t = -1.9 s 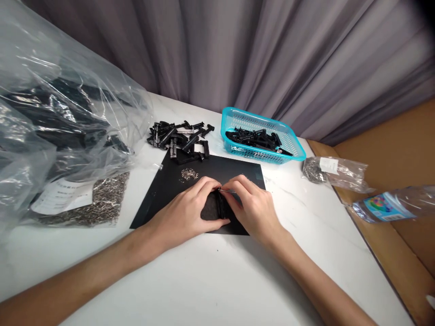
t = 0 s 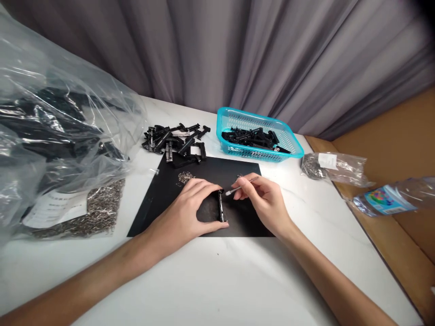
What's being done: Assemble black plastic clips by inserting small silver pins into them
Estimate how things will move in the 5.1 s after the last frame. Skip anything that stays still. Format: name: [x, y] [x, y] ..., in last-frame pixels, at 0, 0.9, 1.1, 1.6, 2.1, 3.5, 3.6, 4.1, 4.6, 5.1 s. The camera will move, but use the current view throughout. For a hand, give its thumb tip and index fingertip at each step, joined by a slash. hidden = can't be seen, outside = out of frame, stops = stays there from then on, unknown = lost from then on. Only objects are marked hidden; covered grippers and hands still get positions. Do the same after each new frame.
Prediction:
black plastic clip: [221, 206] [222, 206] [222, 206] [221, 206] [215, 198] hidden hidden hidden hidden hidden
black plastic clip: [186, 162] [186, 162] [186, 162] [186, 162] [186, 162] [168, 152] [168, 154] [175, 155] [201, 187] [210, 202]
left hand: [228, 224]/[223, 193] [227, 224]/[222, 193] [227, 224]/[222, 194] [228, 222]/[223, 195] [217, 217]/[215, 194] [166, 156]/[169, 156] [167, 155]/[168, 156] [172, 160]/[175, 152] [202, 187]/[200, 180] [213, 222]/[216, 190]
right hand: [241, 178]/[234, 190] [238, 180]/[229, 191] [236, 181]/[229, 192] [234, 185]/[226, 193] [219, 201]/[223, 205] [186, 193]/[193, 187] [183, 199]/[183, 187] [189, 196]/[184, 201] [219, 192]/[216, 189] [219, 194]/[217, 191]

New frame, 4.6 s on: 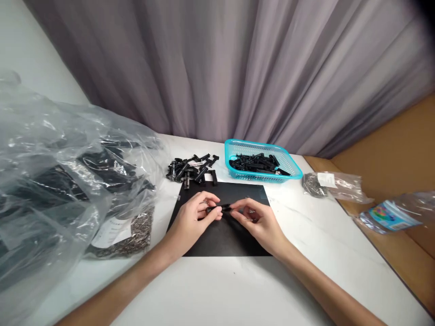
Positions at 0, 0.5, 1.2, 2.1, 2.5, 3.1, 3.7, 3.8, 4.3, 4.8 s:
black plastic clip: [219, 208] [227, 221] [224, 214] [226, 216] [226, 216] [226, 217] [229, 219] [229, 219] [230, 226] [232, 225]
left hand: [220, 209]/[218, 202] [231, 240]/[231, 211] [225, 229]/[227, 196] [227, 229]/[229, 197] [227, 228]/[231, 199] [226, 229]/[231, 199] [230, 232]/[232, 200] [231, 233]/[233, 201] [229, 238]/[236, 207] [231, 238]/[238, 204]
right hand: [234, 213]/[231, 210] [234, 214]/[232, 211] [233, 225]/[232, 228] [235, 229]/[234, 232] [236, 231]/[236, 233] [236, 232]/[233, 224] [240, 235]/[232, 229] [241, 235]/[232, 231] [237, 238]/[239, 228] [236, 237]/[239, 222]

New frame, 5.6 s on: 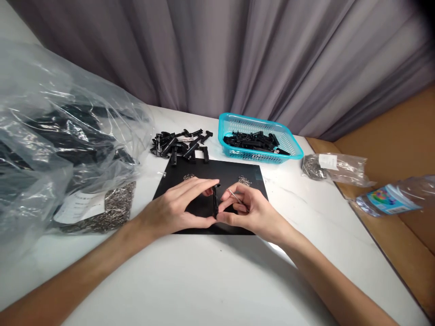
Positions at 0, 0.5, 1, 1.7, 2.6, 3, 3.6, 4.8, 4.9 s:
black plastic clip: [215, 201] [211, 200] [209, 197] [207, 201] [207, 187] [211, 193] [212, 194] [221, 208] [221, 208]
thin silver metal tool: [236, 197] [236, 188] [229, 201] [220, 211] [254, 182] [253, 197] [258, 190] [245, 198] [244, 199]
left hand: [212, 211]/[222, 182] [212, 212]/[216, 182] [210, 212]/[212, 182] [208, 216]/[210, 187] [214, 200]/[205, 174] [215, 205]/[209, 178] [216, 209]/[211, 182] [223, 224]/[221, 191] [223, 224]/[221, 190]
right hand: [214, 222]/[227, 202] [229, 195]/[233, 213] [240, 187]/[228, 203] [230, 201]/[217, 215] [251, 184]/[241, 175] [242, 193]/[235, 187] [248, 181]/[244, 184] [234, 196]/[230, 197] [235, 195]/[230, 196]

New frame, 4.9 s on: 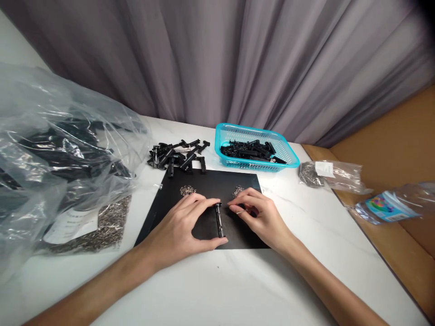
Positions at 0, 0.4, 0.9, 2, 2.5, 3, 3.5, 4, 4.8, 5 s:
thin silver metal tool: [243, 211] [243, 213] hidden hidden hidden hidden hidden hidden [237, 204] [232, 206]
right hand: [234, 207]/[229, 208] [236, 206]/[231, 208] [238, 206]/[230, 210] [223, 203]/[224, 206] [223, 204]/[224, 207] [224, 203]/[224, 207] [227, 205]/[227, 208] [227, 207]/[225, 210] [233, 202]/[233, 206] [228, 206]/[227, 211]

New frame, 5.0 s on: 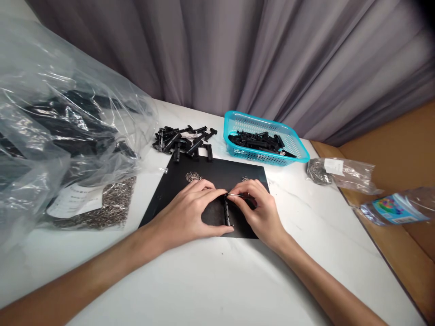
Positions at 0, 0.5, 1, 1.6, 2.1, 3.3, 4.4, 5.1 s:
thin silver metal tool: [238, 195] [238, 196] [240, 201] [240, 222] [246, 216] [241, 189] [236, 195] hidden
right hand: [234, 194]/[233, 199] [235, 195]/[234, 200] [235, 196]/[231, 200] [234, 196]/[228, 199] [233, 199]/[226, 200] [228, 199]/[227, 187] [244, 189]/[235, 195] [255, 184]/[247, 200]

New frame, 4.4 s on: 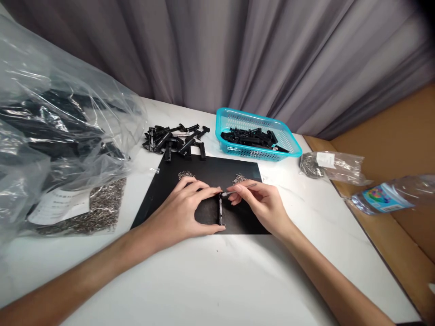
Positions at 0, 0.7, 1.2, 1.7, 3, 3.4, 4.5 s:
black plastic clip: [220, 209] [219, 210] [250, 153] hidden hidden hidden hidden
black plastic clip: [201, 149] [201, 149] [201, 149] [191, 151] [172, 150] [172, 151] [179, 159]
thin silver metal tool: [229, 193] hidden hidden hidden [192, 190] [195, 190] [202, 194]
left hand: [221, 226]/[221, 190] [218, 228]/[219, 193] [204, 190]/[204, 174] [200, 153]/[199, 150] [179, 156]/[185, 136] [177, 156]/[183, 137] [186, 165]/[189, 148]
right hand: [236, 187]/[229, 194] [247, 181]/[240, 198] [251, 159]/[246, 158] [254, 157]/[251, 159] [190, 195]/[184, 178] [192, 193]/[188, 181] [203, 190]/[197, 191]

